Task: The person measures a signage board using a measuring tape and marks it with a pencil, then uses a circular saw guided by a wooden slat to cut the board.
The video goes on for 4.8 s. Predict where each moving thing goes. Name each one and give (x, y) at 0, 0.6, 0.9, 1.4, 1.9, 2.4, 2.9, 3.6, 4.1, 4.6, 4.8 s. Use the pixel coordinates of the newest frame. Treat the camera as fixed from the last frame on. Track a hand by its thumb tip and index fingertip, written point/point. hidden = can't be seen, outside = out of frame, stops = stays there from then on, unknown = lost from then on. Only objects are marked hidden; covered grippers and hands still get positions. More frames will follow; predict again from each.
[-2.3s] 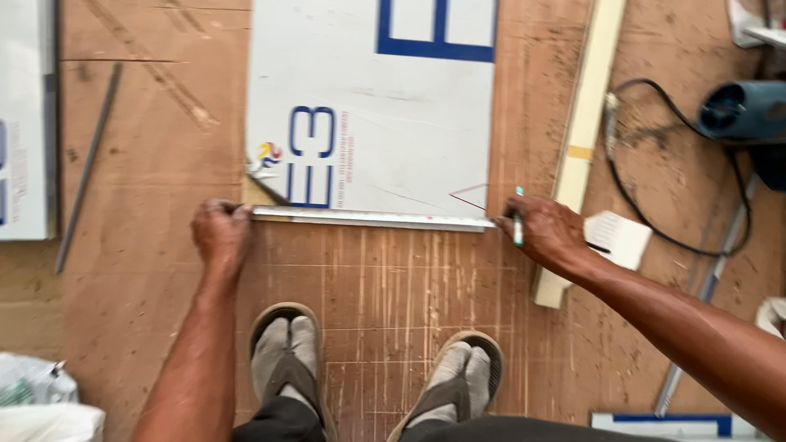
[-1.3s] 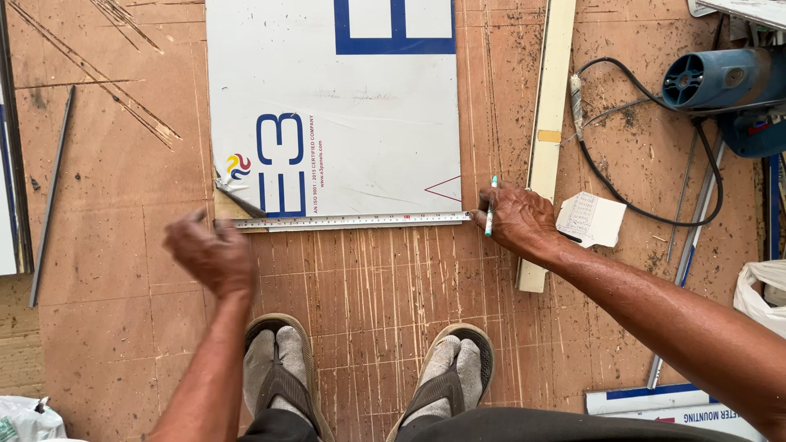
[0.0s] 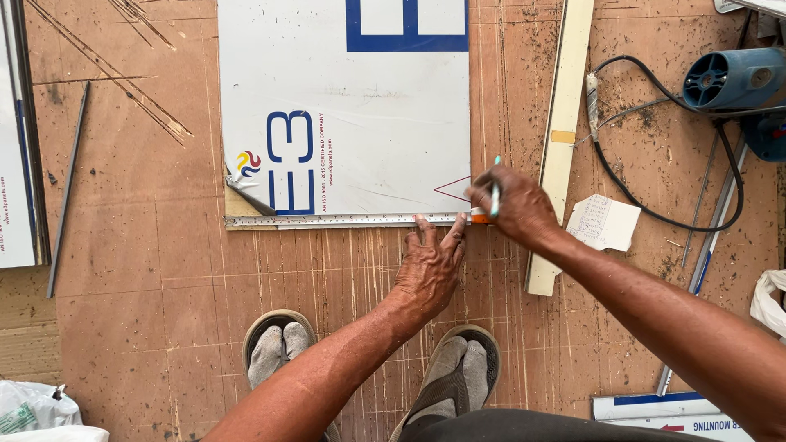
orange tape measure: (359, 221) (353, 221) (352, 222) (351, 222) (350, 219) (349, 215) (349, 211) (350, 199) stops
teal marking pencil: (496, 188) (483, 194) (483, 205) (480, 210) (479, 208) (478, 204) (477, 202) (492, 189) (489, 185) (478, 188) (484, 207)
left hand: (443, 277)/(457, 239) (444, 265)/(463, 236) (445, 271)/(458, 234) (448, 271)/(454, 233) (450, 270)/(452, 233) (449, 267)/(454, 229) (444, 265)/(453, 229) (427, 225)/(434, 203) (418, 221)/(434, 209) stops
right hand: (474, 190)/(483, 191) (462, 194)/(458, 195) (458, 206)/(459, 203) (457, 213)/(459, 211) (456, 211)/(459, 208) (453, 208)/(456, 205) (455, 206)/(457, 201) (466, 190)/(468, 189) (464, 188)/(467, 187) (459, 190)/(457, 186) (472, 207)/(460, 198)

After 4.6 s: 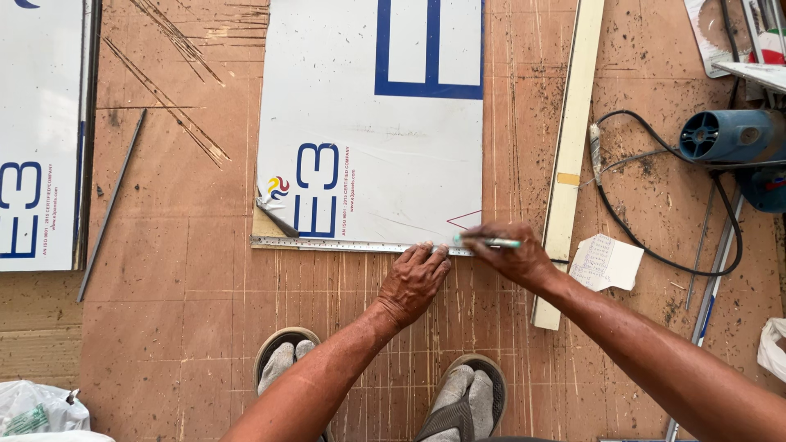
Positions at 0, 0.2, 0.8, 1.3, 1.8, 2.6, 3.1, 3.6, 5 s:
white E3 signage board with peeled corners: (372, 108) (372, 108) (372, 108) (372, 108) (372, 108) (372, 108) (372, 108) (372, 108) (355, 36)
orange tape measure: (366, 246) (365, 246) (429, 199) (428, 64) (428, 41) (496, 98) (449, 133) (445, 135) (530, 182)
teal marking pencil: (489, 242) (494, 260) (504, 221) (539, 120) (539, 118) (529, 199) (491, 206) (495, 197) (550, 184)
left hand: (431, 271)/(446, 259) (429, 270)/(443, 259) (448, 259)/(453, 228) (367, 164)/(345, 131) (397, 183)/(375, 149) (313, 166)/(262, 151) (279, 138)/(242, 132) (259, 84)/(250, 119) outside
right hand: (471, 243)/(469, 240) (483, 259)/(472, 250) (500, 220)/(486, 210) (524, 124)/(521, 123) (520, 127)/(518, 116) (502, 195)/(501, 185) (467, 207)/(466, 197) (470, 199)/(466, 191) (509, 192)/(508, 184)

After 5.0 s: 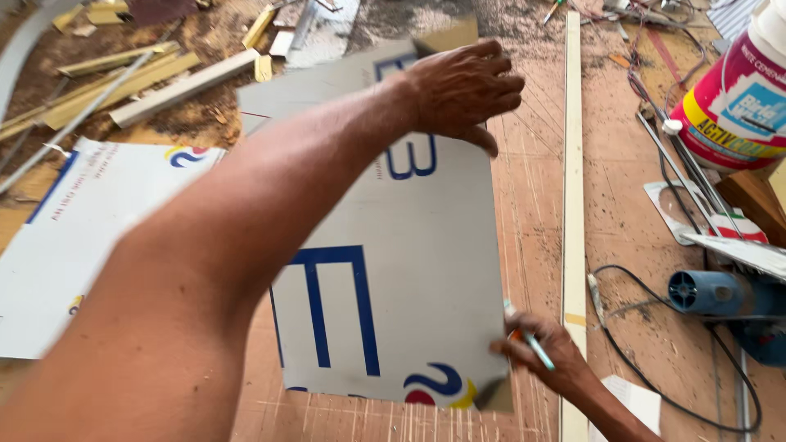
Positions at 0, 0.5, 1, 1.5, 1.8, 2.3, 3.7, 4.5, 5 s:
white E3 signage board with peeled corners: (387, 233) (391, 259) stops
orange tape measure: (516, 336) (486, 364) (479, 395) (409, 366) (399, 363) (388, 357) (384, 353) (384, 364) (384, 363)
teal marking pencil: (532, 339) (507, 356) (488, 385) (519, 367) (510, 357) (503, 354) (501, 351) (495, 350) (494, 351)
left hand: (501, 157)/(493, 94) (467, 350)/(464, 354) (464, 396)/(458, 392) (289, 361)/(281, 361) (293, 363)/(285, 363) (288, 356)/(281, 355) (473, 397)/(479, 365) (484, 412)/(482, 374) (488, 414)/(480, 374)
right hand: (499, 344)/(499, 339) (482, 372)/(485, 346) (465, 407)/(469, 385) (509, 379)/(501, 368) (503, 363)/(493, 358) (496, 360)/(486, 359) (498, 352)/(490, 350) (479, 348)/(477, 349) (478, 351)/(479, 352)

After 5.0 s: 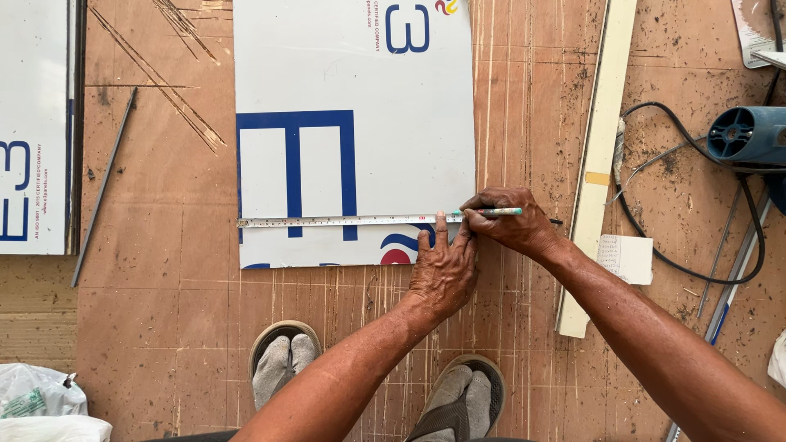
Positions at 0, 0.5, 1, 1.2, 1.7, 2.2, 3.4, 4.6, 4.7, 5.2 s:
orange tape measure: (356, 220) (355, 218) (355, 220) (353, 220) (354, 218) (360, 209) (360, 19) (348, 32) stops
teal marking pencil: (489, 212) (488, 210) (488, 213) (491, 208) (481, 214) (495, 214) (510, 18) (489, 32) stops
left hand: (471, 272)/(469, 230) (470, 270)/(468, 230) (466, 269)/(468, 229) (463, 274)/(465, 236) (465, 271)/(467, 234) (466, 273)/(467, 229) (439, 149)/(434, 108) (482, 86)/(466, 43) stops
right hand: (470, 213)/(470, 212) (468, 213)/(469, 210) (467, 211)/(468, 210) (470, 208)/(468, 207) (470, 209)/(463, 208) (500, 210)/(476, 204) (506, 26)/(487, 25) (486, 39)/(472, 31) (487, 40)/(472, 33) (493, 39)/(475, 31)

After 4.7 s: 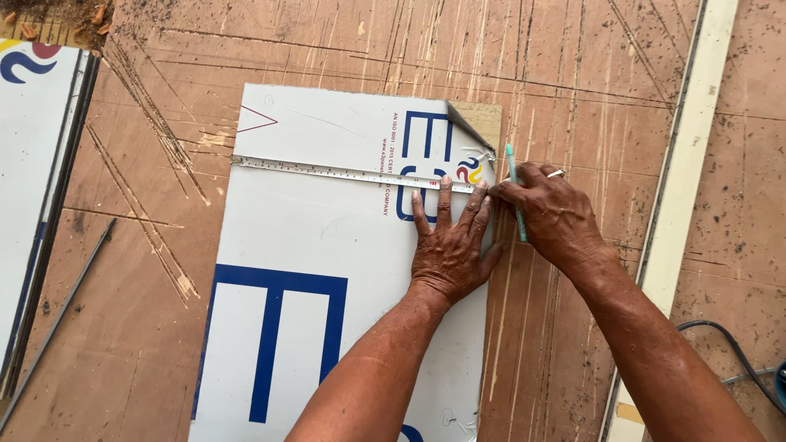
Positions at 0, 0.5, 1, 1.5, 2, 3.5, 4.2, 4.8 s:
teal marking pencil: (516, 193) (518, 183) (515, 185) (515, 183) (512, 182) (524, 183) (529, 164) (523, 174)
right hand: (512, 200)/(496, 189) (519, 194)/(500, 183) (514, 193)/(496, 183) (513, 193)/(496, 184) (510, 190)/(492, 182) (521, 191)/(503, 187) (500, 166)/(495, 164) (492, 177)/(493, 172)

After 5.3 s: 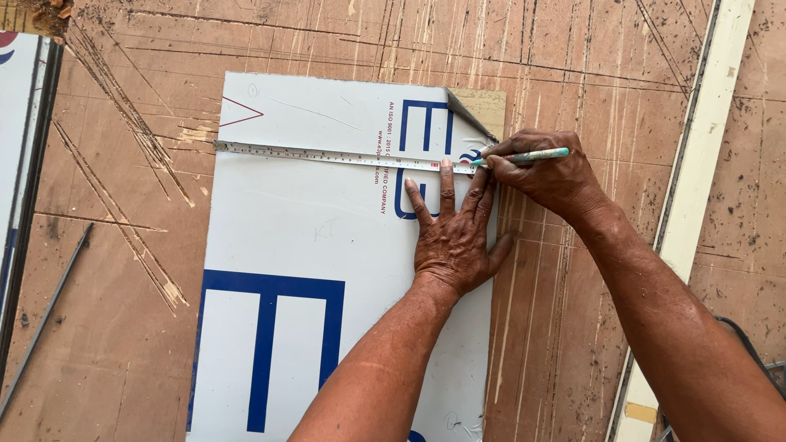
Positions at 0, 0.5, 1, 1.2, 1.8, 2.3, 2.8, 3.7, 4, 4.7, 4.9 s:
orange tape measure: (351, 158) (352, 157) (351, 156) (352, 156) (362, 152) (707, 265) (731, 259) (764, 368) stops
teal marking pencil: (523, 156) (524, 155) (524, 155) (524, 154) (525, 175) (755, 268) (752, 271) (681, 340) (584, 377) (425, 441) (421, 432)
long cream wooden slat: (688, 211) (688, 211) (688, 211) (688, 211) (688, 211) (688, 211) (688, 211) (677, 288) (578, 312) (433, 223) (435, 222)
left hand: (513, 237)/(492, 173) (515, 234)/(493, 170) (513, 234)/(494, 171) (512, 234)/(492, 170) (500, 223)/(488, 171) (476, 207)/(472, 184) (481, 395)/(487, 357) (466, 381)/(472, 347) (453, 239)/(440, 203) (459, 191)/(424, 126) (467, 174)/(445, 113)
right hand: (489, 161)/(490, 153) (490, 159)/(492, 151) (491, 159)/(491, 152) (491, 157)/(490, 150) (530, 175)/(509, 167) (689, 267)/(718, 233) (704, 261)/(756, 246) (630, 329)/(685, 305) (514, 368)/(580, 344) (398, 421)/(421, 408) (396, 417)/(409, 405)

